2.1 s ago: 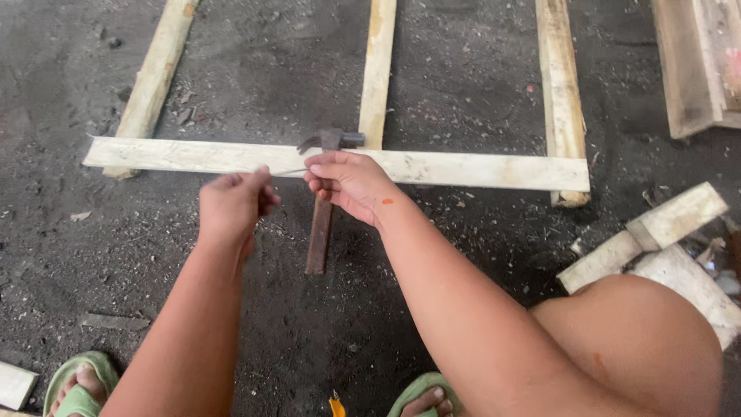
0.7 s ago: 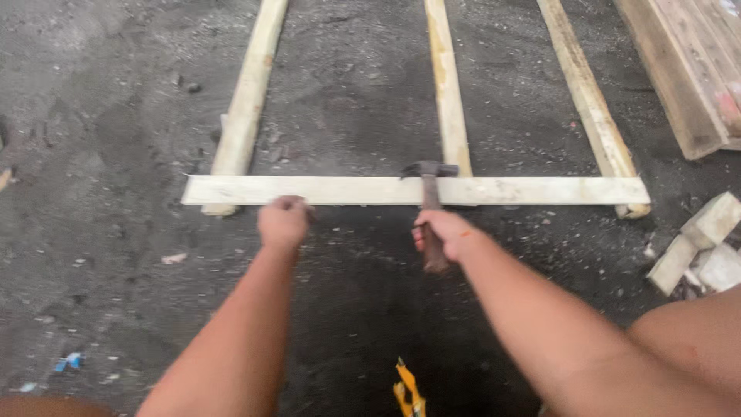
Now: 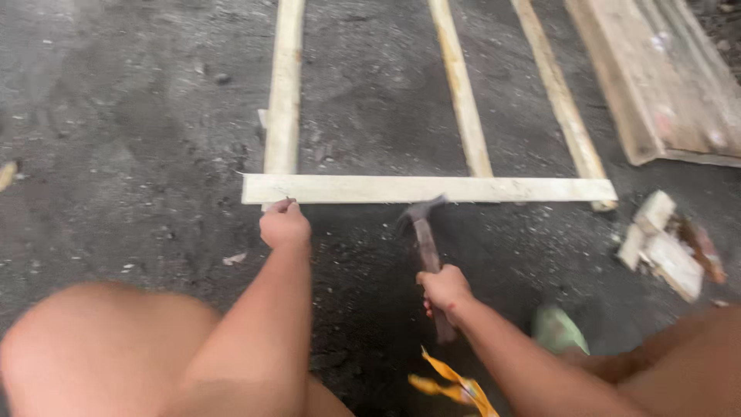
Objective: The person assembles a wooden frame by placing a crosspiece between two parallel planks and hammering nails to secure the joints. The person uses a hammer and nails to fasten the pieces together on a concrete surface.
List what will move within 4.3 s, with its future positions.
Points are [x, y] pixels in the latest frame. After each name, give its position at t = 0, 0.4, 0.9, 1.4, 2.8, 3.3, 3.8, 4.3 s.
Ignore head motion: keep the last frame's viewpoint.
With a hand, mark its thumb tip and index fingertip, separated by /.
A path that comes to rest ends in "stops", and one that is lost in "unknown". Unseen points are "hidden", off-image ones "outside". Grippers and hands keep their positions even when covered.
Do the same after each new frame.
claw hammer with wooden handle: [430, 261] [361, 210] [371, 216] [367, 210] [329, 152] [319, 194] [326, 196] [340, 194]
metal nail: [287, 200] hidden hidden hidden [281, 176] [280, 182] [281, 179] [282, 173]
left hand: [293, 203]/[288, 203] [260, 177]/[255, 175] [270, 186]/[262, 183] [274, 183]/[269, 182] [277, 190]/[274, 187] stops
right hand: [418, 277]/[422, 279] [354, 229]/[368, 229] [362, 225]/[365, 230] [358, 226]/[363, 226] [321, 171]/[321, 126] [317, 209]/[305, 169] [320, 204]/[310, 164] [332, 205]/[324, 166]

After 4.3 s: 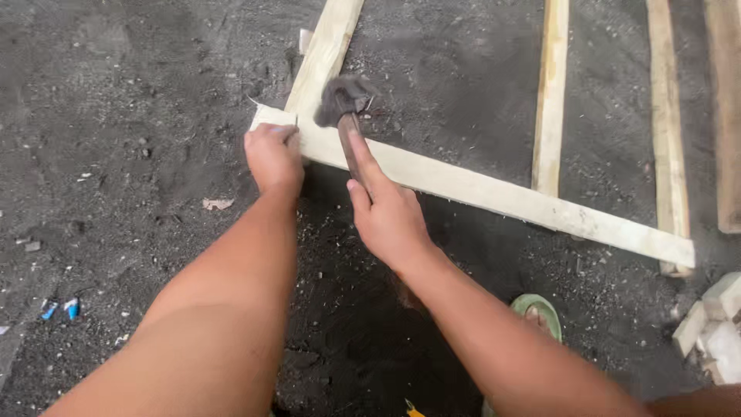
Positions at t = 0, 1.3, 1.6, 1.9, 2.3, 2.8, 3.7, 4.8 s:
claw hammer with wooden handle: [362, 174] [389, 125] [397, 154] [384, 157] [347, 165] [392, 151] [363, 165] [374, 178]
metal nail: [295, 123] [300, 140] stops
left hand: [295, 143]/[293, 136] [240, 180]/[253, 195] [257, 138]/[271, 169] [256, 137]/[271, 165] [259, 143]/[272, 170] [190, 100]/[189, 130] [163, 133]/[113, 146] [195, 121]/[173, 134]
right hand: [347, 186]/[352, 130] [367, 136]/[407, 58] [376, 163]/[406, 94] [369, 174]/[393, 112] [332, 183]/[342, 122] [374, 151]/[401, 80] [353, 173]/[368, 115] [363, 153]/[379, 114]

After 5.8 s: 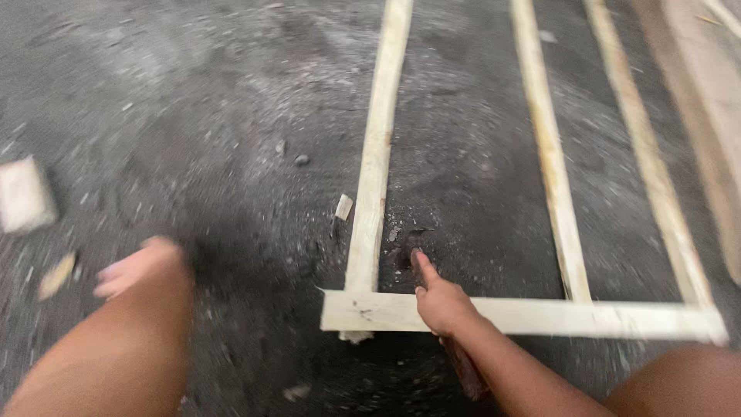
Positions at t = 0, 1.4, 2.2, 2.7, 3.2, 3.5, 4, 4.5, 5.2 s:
claw hammer with wooden handle: [440, 310] [463, 370] outside outside outside outside outside outside outside
pale flat wooden crosspiece: [521, 317] [555, 351] [541, 370] stops
short thick wood block: [24, 195] [359, 391] [347, 371] [350, 382] stops
left hand: [144, 252]/[102, 286] [349, 381]/[314, 356] [339, 351]/[315, 325] [285, 304]/[286, 307] [291, 280]/[306, 286] [300, 280]/[311, 282] [295, 288]/[307, 291] [300, 308]/[308, 305] [292, 299]/[302, 296]
right hand: [421, 293]/[424, 255] [411, 357]/[408, 304] [442, 347]/[437, 285] [434, 381]/[439, 329] [456, 373]/[478, 322] [429, 396]/[433, 339] [469, 358]/[496, 307] [402, 400]/[402, 348] [422, 386]/[429, 344]

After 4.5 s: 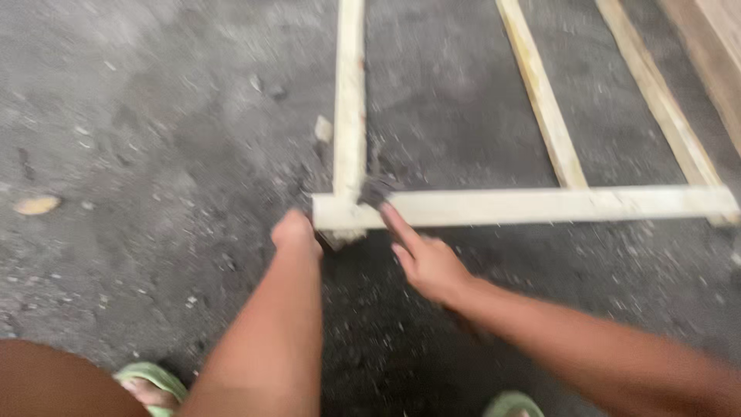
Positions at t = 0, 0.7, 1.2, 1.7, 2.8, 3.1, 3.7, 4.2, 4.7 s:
claw hammer with wooden handle: [411, 246] [395, 197] [372, 246] [380, 205] [449, 307] [367, 319] stops
pale flat wooden crosspiece: [523, 206] [523, 206] [523, 206] [523, 206] [512, 202] [503, 203] [496, 198] [492, 196] [491, 195]
short thick wood block: [336, 240] [336, 240] [336, 240] [336, 240] [336, 240] [336, 240] [334, 226] stops
left hand: [298, 213]/[306, 214] [289, 207]/[300, 209] [280, 200]/[297, 202] [283, 195]/[291, 199] [368, 207]/[326, 207] [370, 205]/[340, 209] [364, 196]/[338, 200] [359, 197]/[336, 206] [364, 190]/[338, 192]
right hand: [389, 245]/[381, 194] [400, 214]/[397, 165] [380, 246]/[367, 197] [403, 211]/[406, 161] [444, 316]/[478, 291] [350, 265]/[382, 240] [338, 231]/[357, 215] [337, 231]/[339, 219] [358, 232]/[347, 214]

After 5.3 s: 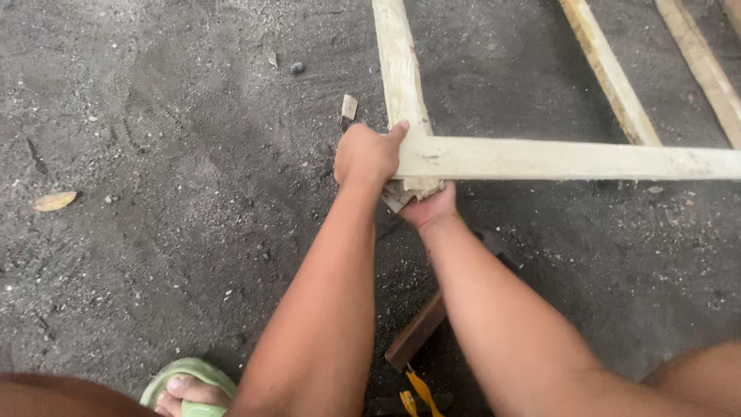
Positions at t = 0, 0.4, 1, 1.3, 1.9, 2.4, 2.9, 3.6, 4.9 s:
claw hammer with wooden handle: [434, 313] [434, 313] [434, 313] [434, 313] [434, 313] [434, 313] [434, 313] [434, 313] [461, 288]
pale flat wooden crosspiece: [573, 160] [575, 156] [562, 163] [564, 159] [562, 160] [573, 176] [563, 177] [568, 189] [568, 189]
short thick wood block: [398, 195] [401, 191] [400, 196] [401, 190] [396, 193] [384, 216] stops
left hand: [407, 126]/[377, 146] [407, 121]/[379, 141] [384, 131]/[353, 135] [384, 124]/[351, 142] [376, 129]/[378, 145] [369, 156]/[370, 175] [338, 141]/[312, 147] [360, 164]/[338, 159] [469, 142]/[466, 165]
right hand: [444, 160]/[407, 141] [445, 144]/[404, 128] [450, 175]/[419, 150] [455, 173]/[427, 143] [448, 169]/[420, 149] [446, 195]/[436, 194] [457, 174]/[461, 168] [398, 171]/[406, 158] [439, 281]/[459, 292]

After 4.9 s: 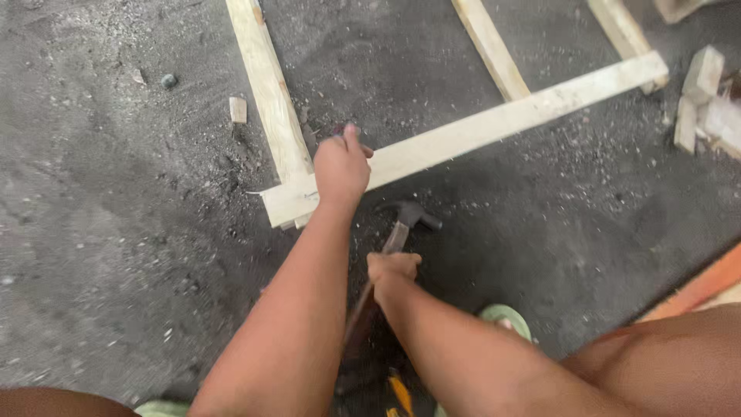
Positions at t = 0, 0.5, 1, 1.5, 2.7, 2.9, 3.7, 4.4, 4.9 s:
claw hammer with wooden handle: [383, 266] [620, 388] outside outside outside stops
pale flat wooden crosspiece: [469, 134] [469, 134] [469, 134] [469, 134] [539, 101] [551, 98] [550, 112] [577, 105] [577, 105]
narrow wood offcut: [685, 124] [685, 124] [685, 124] [685, 124] [693, 117] [685, 114] [638, 94] [638, 94] [646, 91]
left hand: [352, 131]/[359, 151] [666, 219]/[631, 218] outside outside [624, 67]/[613, 73] [632, 62]/[619, 69] [598, 92]/[593, 93] [659, 71]/[649, 70] [662, 69]/[662, 65]
right hand: [370, 261]/[392, 264] [595, 244]/[574, 278] outside outside [658, 138]/[694, 133] [659, 133]/[682, 135] [651, 120]/[652, 112] [673, 80]/[667, 78] [676, 64]/[677, 58]

